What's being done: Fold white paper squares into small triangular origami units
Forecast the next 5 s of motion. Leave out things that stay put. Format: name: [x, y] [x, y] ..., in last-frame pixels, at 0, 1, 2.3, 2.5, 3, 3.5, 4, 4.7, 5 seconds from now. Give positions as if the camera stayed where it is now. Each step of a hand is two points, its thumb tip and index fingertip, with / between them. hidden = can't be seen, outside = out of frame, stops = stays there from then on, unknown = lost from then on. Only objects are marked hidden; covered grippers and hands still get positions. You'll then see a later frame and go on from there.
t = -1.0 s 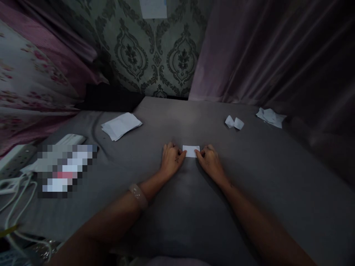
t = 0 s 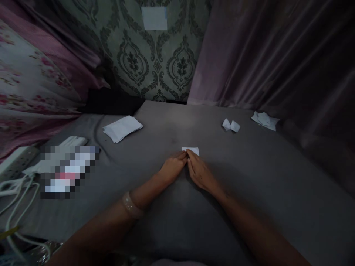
small folded white paper: [191, 151] [190, 152] [186, 143] [186, 145] stops
left hand: [186, 163]/[191, 160] [183, 153]/[183, 154] [181, 142]/[186, 144] [178, 148]/[184, 144] [179, 163]/[184, 158] [179, 155]/[182, 157] [180, 153]/[180, 155] stops
right hand: [188, 161]/[184, 150] [192, 167]/[192, 154] [195, 154]/[187, 150] [193, 157]/[185, 153] [191, 160]/[188, 151] [190, 152]/[189, 156] [190, 151]/[191, 155] stops

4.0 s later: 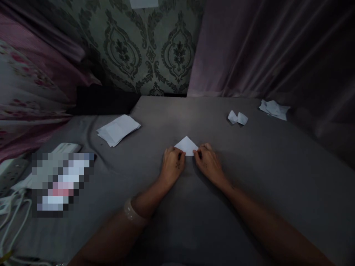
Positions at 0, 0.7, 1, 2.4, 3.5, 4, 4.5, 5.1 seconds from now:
left hand: [184, 153]/[184, 156] [185, 153]/[184, 155] [183, 153]/[182, 154] [180, 147]/[178, 148] [186, 168]/[190, 167] [189, 159]/[190, 161] [190, 158]/[190, 158] [185, 153]/[183, 156]
right hand: [196, 151]/[196, 155] [196, 151]/[197, 155] [195, 151]/[197, 154] [191, 162]/[188, 155] [200, 168]/[188, 163] [203, 170]/[191, 164] [206, 168]/[190, 160] [204, 166]/[190, 164]

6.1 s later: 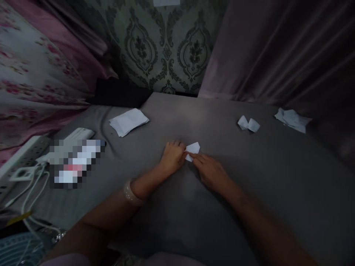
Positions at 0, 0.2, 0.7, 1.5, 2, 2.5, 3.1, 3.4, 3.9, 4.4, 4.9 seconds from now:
left hand: [187, 151]/[185, 151] [196, 170]/[192, 159] [196, 177]/[188, 161] [176, 151]/[178, 150] [178, 151]/[180, 152] [183, 152]/[184, 152] [187, 149]/[188, 146] [187, 149]/[188, 149] [185, 150]/[189, 151] unknown
right hand: [200, 166]/[188, 161] [198, 166]/[189, 161] [199, 166]/[189, 160] [199, 166]/[188, 160] [199, 166]/[188, 160] [199, 166]/[189, 161] [196, 150]/[193, 140] [197, 148]/[194, 147] [201, 151]/[195, 151] [203, 155]/[196, 155] [192, 159]/[191, 149]

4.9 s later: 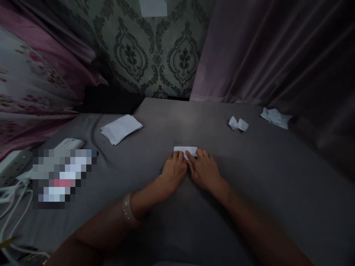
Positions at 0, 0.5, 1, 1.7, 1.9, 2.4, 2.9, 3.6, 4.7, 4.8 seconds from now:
left hand: [182, 162]/[183, 158] [181, 152]/[176, 156] unknown
right hand: [188, 162]/[187, 152] [194, 152]/[196, 156] [194, 152]/[191, 142] [200, 148]/[195, 148] [197, 154]/[195, 157] [197, 153]/[196, 155] [197, 152]/[198, 157] [196, 152]/[200, 158] [195, 159]/[186, 155] [192, 161]/[186, 156]

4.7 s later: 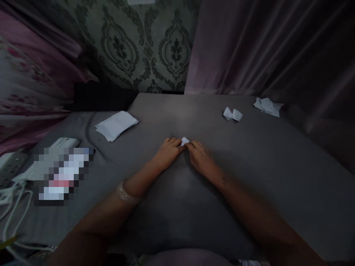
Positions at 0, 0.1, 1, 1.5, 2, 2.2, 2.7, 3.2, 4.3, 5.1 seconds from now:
small folded white paper: [185, 141] [184, 142] [185, 142] [189, 143] [187, 136] [191, 137] [189, 135] [189, 129] [189, 130] [191, 132]
left hand: [182, 151]/[186, 148] [180, 151]/[183, 148] [179, 154]/[183, 146] [187, 148]/[183, 149] [183, 133]/[184, 136] [186, 136]/[187, 138] [186, 130]/[188, 129] [187, 129]/[190, 127] [187, 129]/[191, 125] [191, 132]/[195, 129]
right hand: [191, 150]/[183, 147] [189, 152]/[183, 148] [186, 154]/[185, 146] [197, 143]/[197, 148] [200, 131]/[194, 132] [189, 137]/[188, 135] [194, 135]/[194, 132] [197, 137]/[189, 130] [194, 137]/[186, 122] [195, 131]/[189, 131]

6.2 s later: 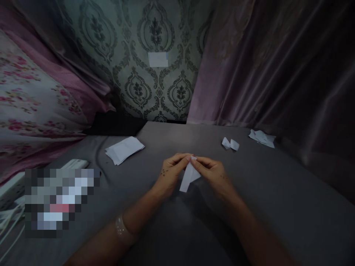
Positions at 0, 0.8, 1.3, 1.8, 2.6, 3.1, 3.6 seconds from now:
small folded white paper: [190, 174] [188, 175] [187, 175] [190, 172] [192, 178] [183, 169] [192, 164]
left hand: [191, 158]/[193, 157] [186, 160]/[187, 161] [190, 157]/[191, 156] [192, 158]/[191, 158] [193, 160]/[191, 163] [181, 157]/[180, 158] [187, 170]/[188, 167]
right hand: [192, 160]/[189, 158] [191, 163]/[185, 159] [198, 170]/[184, 155] [198, 157]/[192, 160] [192, 163]/[189, 164] [196, 171]/[181, 158] [193, 164]/[191, 167]

